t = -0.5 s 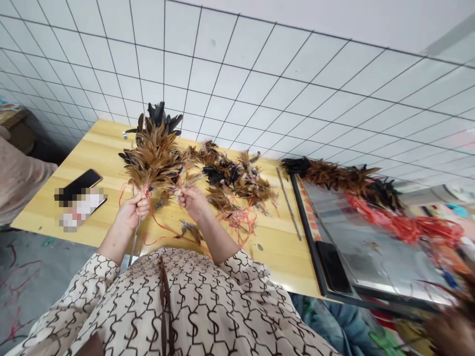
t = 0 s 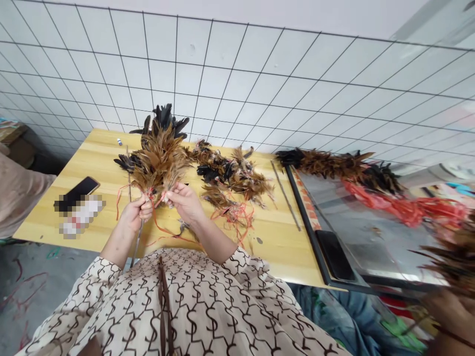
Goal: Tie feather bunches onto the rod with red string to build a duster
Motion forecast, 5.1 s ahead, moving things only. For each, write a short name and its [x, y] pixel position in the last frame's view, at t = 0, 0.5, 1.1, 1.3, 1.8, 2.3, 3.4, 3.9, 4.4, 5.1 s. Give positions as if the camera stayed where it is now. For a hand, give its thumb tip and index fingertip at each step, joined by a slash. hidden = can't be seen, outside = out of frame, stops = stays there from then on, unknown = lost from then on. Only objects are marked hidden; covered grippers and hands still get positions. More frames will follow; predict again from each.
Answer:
feather duster on rod: [158, 158] [163, 160] [169, 162] [169, 163] [170, 165] [170, 161] [170, 156] [159, 154] [174, 160] [185, 170]
red string: [160, 225] [160, 225] [160, 225] [160, 225] [160, 225] [160, 225] [161, 219] [152, 201] [159, 200] [170, 202]
brown feather bunch: [174, 175] [167, 180] [169, 182] [169, 182] [169, 183] [168, 183] hidden hidden hidden hidden
left hand: [150, 195]/[140, 202] [153, 195]/[146, 202] [157, 196]/[154, 204] [158, 196]/[154, 204] [159, 196]/[153, 205] [158, 196]/[153, 206] [157, 195]/[153, 204] [150, 187]/[142, 202] [157, 194]/[155, 205] [159, 202]/[158, 203]
right hand: [163, 193]/[171, 192] [151, 196]/[160, 198] [153, 195]/[160, 199] [154, 195]/[160, 199] [154, 197]/[164, 199] [153, 194]/[155, 205] [148, 193]/[154, 198] [145, 207]/[149, 204] [156, 199]/[162, 202] [163, 201]/[168, 205]

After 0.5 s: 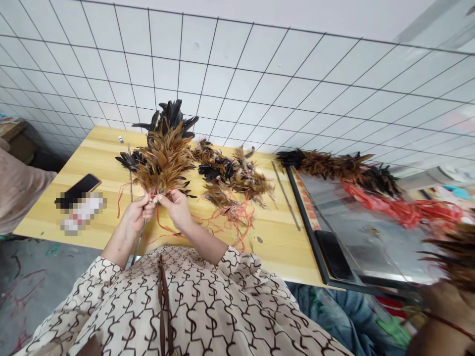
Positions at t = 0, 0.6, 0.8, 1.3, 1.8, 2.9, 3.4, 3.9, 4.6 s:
feather duster on rod: [165, 158] [171, 161] [171, 161] [172, 163] [173, 159] [172, 154] [161, 152] [176, 159] [187, 168]
red string: [161, 224] [161, 224] [161, 224] [161, 224] [161, 224] [162, 217] [153, 200] [160, 199] [170, 201]
left hand: [154, 193]/[148, 200] [159, 194]/[155, 202] [160, 194]/[155, 202] [161, 194]/[155, 203] [160, 194]/[154, 204] [158, 193]/[155, 202] [152, 185]/[144, 200] [158, 192]/[156, 203] [160, 200]/[159, 201]
right hand: [153, 194]/[161, 196] [155, 193]/[161, 197] [156, 193]/[162, 197] [156, 195]/[166, 197] [155, 192]/[157, 203] [150, 191]/[155, 196] [146, 205]/[150, 202] [158, 197]/[164, 200] [164, 199]/[169, 204]

